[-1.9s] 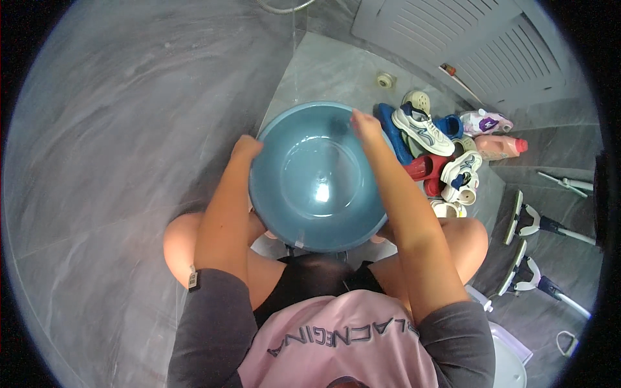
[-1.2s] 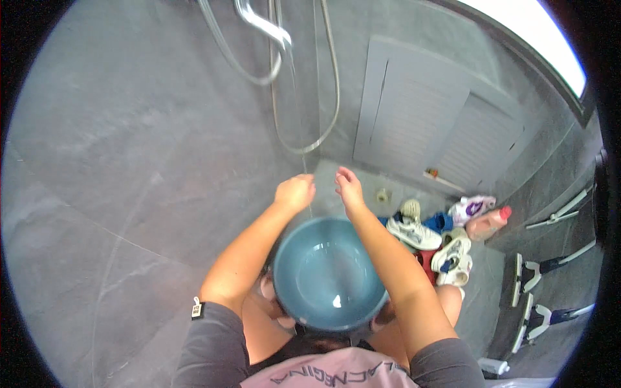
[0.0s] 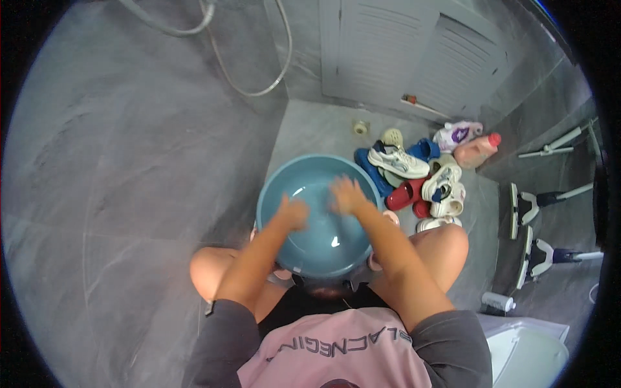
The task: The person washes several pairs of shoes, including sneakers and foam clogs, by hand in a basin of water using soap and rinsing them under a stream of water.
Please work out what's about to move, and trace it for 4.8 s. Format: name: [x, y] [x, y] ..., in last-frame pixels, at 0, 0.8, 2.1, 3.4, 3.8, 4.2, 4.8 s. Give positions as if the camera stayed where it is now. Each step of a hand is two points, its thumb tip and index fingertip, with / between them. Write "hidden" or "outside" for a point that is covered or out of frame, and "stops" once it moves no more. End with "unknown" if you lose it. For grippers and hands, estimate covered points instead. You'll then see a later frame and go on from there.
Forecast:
light blue plastic basin: [319, 215] [319, 171] stops
white sneaker with navy trim: [399, 162] [399, 162] [358, 135] [310, 172] stops
white sneaker with navy trim: [441, 182] [441, 182] [441, 182] [442, 182] [380, 134] [324, 173] [337, 168]
left hand: [303, 228]/[304, 209] [307, 235]/[308, 226] [339, 143]/[335, 142] [433, 199]/[421, 182] [368, 159]/[359, 150] [309, 182]/[305, 176] [386, 176]/[377, 170]
right hand: [331, 207]/[329, 185] [348, 223]/[345, 216] [380, 123]/[386, 119] [442, 184]/[444, 189] [382, 151]/[388, 139] [343, 168]/[345, 159] [386, 187]/[389, 178]

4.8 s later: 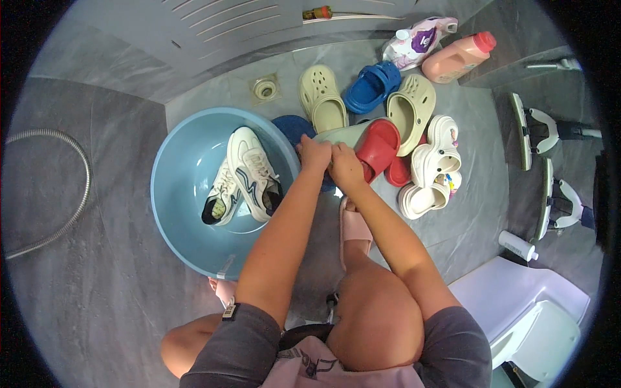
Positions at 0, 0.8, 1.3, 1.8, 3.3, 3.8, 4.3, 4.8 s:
pair of pale green insoles: [343, 137] [265, 140] [281, 131] [241, 145] [205, 177] stops
beige foam clog: [323, 99] [323, 99] [323, 99] [323, 99] [323, 104] [289, 67] [201, 180] [197, 175]
left hand: [325, 144]/[309, 138] [245, 151]/[251, 151] [271, 128]/[273, 127] [213, 165]/[219, 150] [324, 140]/[314, 128] [280, 116]/[268, 111] [197, 212]/[196, 206] [190, 215]/[184, 210]
right hand: [329, 163]/[330, 148] [274, 146]/[271, 130] [298, 130]/[298, 119] [283, 124]/[294, 103] [339, 117]/[345, 116] [317, 99]/[328, 92] [221, 203]/[219, 189] [226, 200]/[233, 173]

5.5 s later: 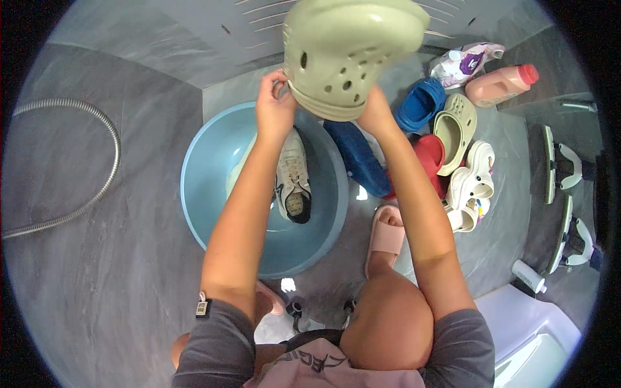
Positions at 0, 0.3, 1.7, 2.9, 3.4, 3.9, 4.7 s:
beige foam clog: [347, 53] [363, 76] [243, 171] [236, 178] stops
beige foam clog: [454, 131] [454, 131] [454, 131] [470, 75] [438, 85] [389, 83] [256, 162]
left hand: [299, 91]/[286, 77] [303, 94]/[290, 82] [229, 199]/[212, 199] [429, 115]/[424, 84] [357, 86]/[349, 57] [330, 106]/[320, 81] [257, 201]/[240, 181]
right hand: [339, 95]/[347, 62] [343, 104]/[345, 84] [319, 132]/[317, 119] [477, 101]/[504, 88] [403, 92]/[410, 75] [370, 99]/[373, 85] [288, 186]/[298, 174]

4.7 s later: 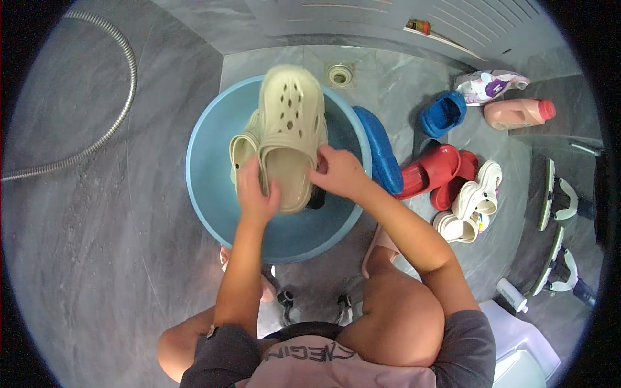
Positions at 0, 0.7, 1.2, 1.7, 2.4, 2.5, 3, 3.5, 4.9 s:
beige foam clog: [290, 136] [298, 151] stops
blue foam clog: [379, 143] [375, 135] [430, 102] [445, 133] [326, 81] [284, 99] [242, 135] stops
blue foam clog: [443, 113] [443, 113] [443, 113] [443, 113] [443, 113] [443, 113] [443, 113] [452, 113] [438, 87]
left hand: [272, 181]/[258, 156] [373, 155]/[373, 136] [391, 114]/[383, 97] [405, 100]/[405, 67] [280, 102]/[271, 88] [244, 126]/[237, 116] [268, 131]/[255, 109] [286, 118]/[270, 99] [409, 128]/[391, 72]
right hand: [310, 169]/[319, 158] [366, 154]/[393, 131] [435, 126]/[426, 105] [434, 118]/[458, 89] [320, 129]/[336, 92] [287, 141]/[307, 104] [385, 111]/[401, 96] [420, 130]/[433, 113] [410, 135]/[401, 112]

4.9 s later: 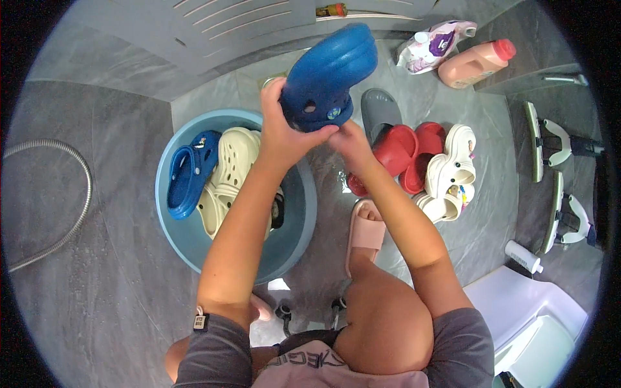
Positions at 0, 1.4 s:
blue foam clog: [326, 79] [268, 189]
left hand: [329, 128]/[286, 80] [284, 224]/[255, 197]
right hand: [333, 135]/[318, 114] [278, 204]/[268, 188]

